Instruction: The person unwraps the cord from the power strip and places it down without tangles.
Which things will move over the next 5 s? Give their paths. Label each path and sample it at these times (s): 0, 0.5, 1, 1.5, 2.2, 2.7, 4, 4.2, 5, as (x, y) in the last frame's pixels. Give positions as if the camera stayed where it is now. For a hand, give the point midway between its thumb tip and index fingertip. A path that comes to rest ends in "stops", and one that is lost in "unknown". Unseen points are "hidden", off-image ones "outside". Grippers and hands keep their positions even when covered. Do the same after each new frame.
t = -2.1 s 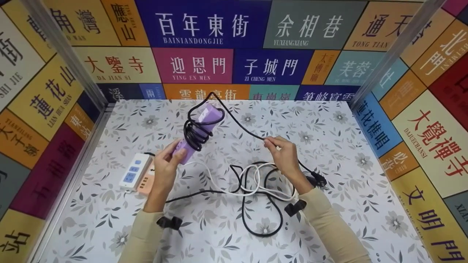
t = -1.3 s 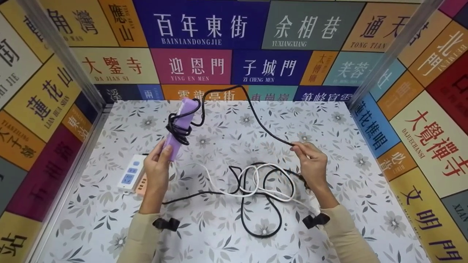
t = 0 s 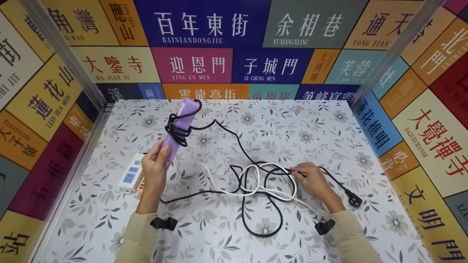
purple power strip with black cord: (180, 129) (181, 130) (185, 130) (188, 130) (189, 133) (201, 142) (177, 132) (179, 133) (174, 131)
left hand: (173, 139) (174, 139) (176, 140) (179, 139) (180, 142) (191, 148) (171, 142) (169, 142) (166, 141)
right hand: (296, 168) (272, 152) (249, 139) (236, 139) (240, 128) (246, 108) (287, 130) (288, 142) (282, 171)

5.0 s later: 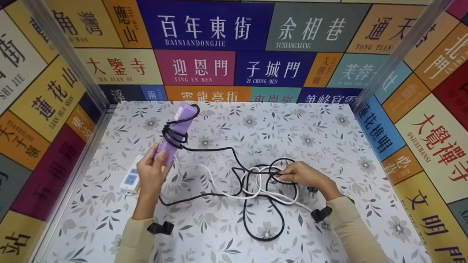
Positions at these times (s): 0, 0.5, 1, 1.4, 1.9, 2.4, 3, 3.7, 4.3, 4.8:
purple power strip with black cord: (176, 134) (179, 134) (181, 134) (181, 134) (180, 134) (184, 137) (197, 146) (184, 137) (169, 131) (169, 129)
left hand: (168, 143) (170, 143) (171, 144) (172, 143) (171, 144) (174, 146) (187, 152) (176, 145) (162, 141) (162, 140)
right hand: (284, 175) (278, 176) (258, 168) (252, 174) (249, 171) (248, 146) (248, 116) (281, 118) (291, 145) (289, 174)

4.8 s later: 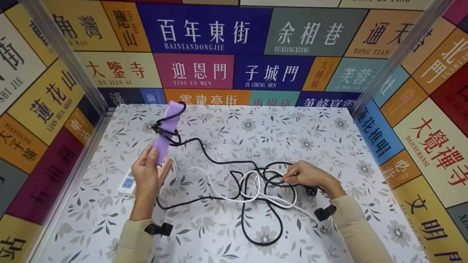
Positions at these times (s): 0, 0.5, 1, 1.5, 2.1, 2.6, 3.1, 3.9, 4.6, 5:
purple power strip with black cord: (167, 132) (172, 134) (171, 134) (173, 136) (176, 138) (185, 143) (183, 145) (163, 138) (165, 138) (169, 139)
left hand: (160, 144) (164, 143) (163, 144) (165, 145) (168, 148) (176, 151) (175, 152) (156, 149) (157, 148) (161, 149)
right hand: (287, 177) (282, 184) (264, 166) (249, 170) (242, 152) (240, 123) (264, 113) (304, 156) (291, 184) (286, 182)

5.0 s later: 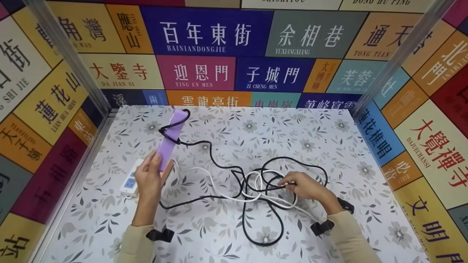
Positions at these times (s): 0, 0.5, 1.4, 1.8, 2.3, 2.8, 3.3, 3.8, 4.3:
purple power strip with black cord: (171, 140) (172, 139) (172, 139) (172, 140) (175, 140) (183, 145) (192, 148) (190, 149) (186, 147)
left hand: (163, 149) (164, 149) (165, 148) (165, 148) (167, 149) (175, 152) (180, 155) (180, 154) (176, 153)
right hand: (287, 183) (274, 176) (243, 161) (234, 167) (233, 153) (234, 137) (244, 116) (255, 123) (262, 144)

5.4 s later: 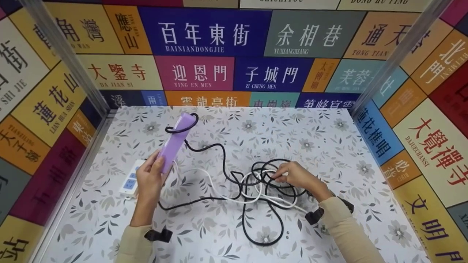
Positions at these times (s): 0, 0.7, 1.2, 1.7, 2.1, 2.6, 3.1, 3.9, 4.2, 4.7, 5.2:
purple power strip with black cord: (175, 142) (176, 143) (176, 145) (178, 145) (179, 146) (180, 147) (180, 147) (178, 147) (183, 147) (185, 151) (179, 157)
left hand: (167, 150) (168, 151) (167, 152) (169, 152) (169, 153) (171, 154) (170, 154) (169, 154) (172, 155) (175, 156) (171, 161)
right hand: (277, 177) (273, 164) (268, 156) (268, 153) (255, 153) (237, 145) (228, 135) (216, 137) (217, 126) (233, 106) (251, 114)

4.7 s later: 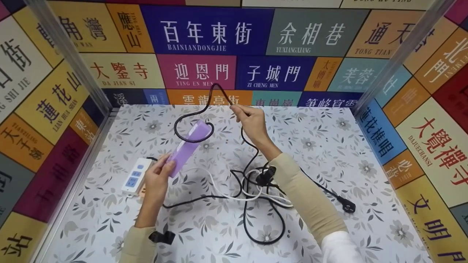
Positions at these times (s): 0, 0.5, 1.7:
purple power strip with black cord: (187, 149) (180, 155) (169, 168)
left hand: (177, 155) (173, 159) (169, 174)
right hand: (235, 104) (253, 112) (272, 166)

